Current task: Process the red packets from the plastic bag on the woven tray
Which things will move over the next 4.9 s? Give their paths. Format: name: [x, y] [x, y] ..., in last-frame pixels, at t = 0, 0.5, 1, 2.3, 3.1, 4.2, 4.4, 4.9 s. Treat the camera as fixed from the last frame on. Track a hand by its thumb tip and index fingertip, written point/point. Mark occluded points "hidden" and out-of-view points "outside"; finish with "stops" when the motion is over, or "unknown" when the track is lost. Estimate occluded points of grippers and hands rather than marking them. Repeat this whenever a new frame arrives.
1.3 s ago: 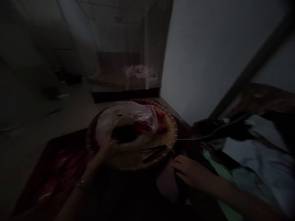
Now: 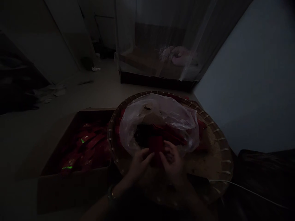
red foil packet: [156, 147] [154, 158] [155, 160] [157, 161] [136, 144] [133, 139] [134, 141] [142, 146]
left hand: [154, 153]/[157, 151] [152, 157]/[155, 152] [153, 161]/[157, 157] [153, 165]/[158, 152] [143, 148]/[137, 139] [139, 143]/[135, 134] [139, 145]/[135, 134] [144, 150]/[143, 139]
right hand: [162, 152]/[164, 141] [160, 154]/[156, 141] [162, 158]/[158, 156] [160, 157]/[152, 160] [164, 168]/[160, 170] [150, 151]/[143, 140] [145, 148]/[140, 146] [155, 149]/[150, 145]

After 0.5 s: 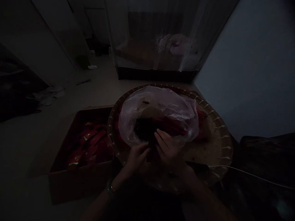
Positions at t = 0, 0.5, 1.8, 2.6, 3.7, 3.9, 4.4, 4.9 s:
red foil packet: [153, 149] [155, 151] [156, 152] [136, 138] [132, 133] [133, 135] [141, 139] [148, 138]
left hand: [151, 148]/[154, 144] [153, 152]/[157, 148] [152, 156]/[157, 144] [142, 141]/[136, 132] [138, 137]/[134, 128] [139, 138]/[134, 128] [144, 143]/[142, 132] [148, 145]/[145, 128]
right hand: [158, 145]/[154, 133] [161, 148]/[156, 147] [159, 148]/[151, 151] [164, 158]/[161, 161] [150, 144]/[142, 134] [146, 141]/[140, 140] [155, 141]/[150, 138] [160, 133]/[158, 128]

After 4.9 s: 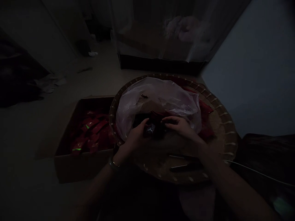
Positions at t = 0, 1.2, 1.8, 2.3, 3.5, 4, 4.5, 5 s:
left hand: [150, 136]/[148, 119] [150, 137]/[147, 118] [151, 138]/[147, 119] [151, 139]/[147, 119] [148, 136]/[146, 123] [148, 136]/[146, 123] [147, 136]/[146, 123] [149, 136]/[151, 124]
right hand: [164, 125]/[162, 120] [155, 130]/[151, 123] [153, 130]/[150, 126] [155, 131]/[152, 122] [160, 128]/[160, 126] [153, 128]/[152, 117] [152, 125]/[152, 120] [152, 122]/[152, 124]

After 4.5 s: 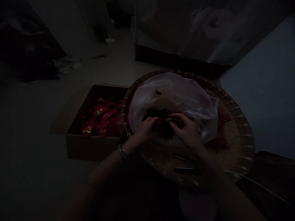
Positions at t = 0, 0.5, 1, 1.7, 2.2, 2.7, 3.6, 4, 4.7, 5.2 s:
black corded heat sealer: [190, 166] [190, 166] [190, 166] [190, 166] [190, 166] [190, 166] [190, 166] [189, 162] [192, 147] [196, 137]
red foil packet: [163, 125] [165, 127] [169, 125] [167, 124] [167, 129] [172, 138] [173, 143] [167, 136] [180, 148] [180, 144]
left hand: [159, 132]/[160, 119] [162, 132]/[164, 121] [162, 133]/[162, 135] [168, 134]/[168, 128] [171, 132]/[170, 134] [176, 148]/[172, 140] [176, 156]/[172, 145] [173, 149]/[167, 142] [186, 161]/[182, 155] [180, 161]/[178, 154]
right hand: [169, 122]/[170, 116] [170, 119]/[169, 121] [178, 118]/[177, 120] [173, 127]/[174, 124] [172, 128]/[176, 132] [177, 129]/[175, 132] [185, 136]/[183, 134] [188, 170]/[183, 154] [193, 153]/[190, 140] [195, 141]/[192, 133]

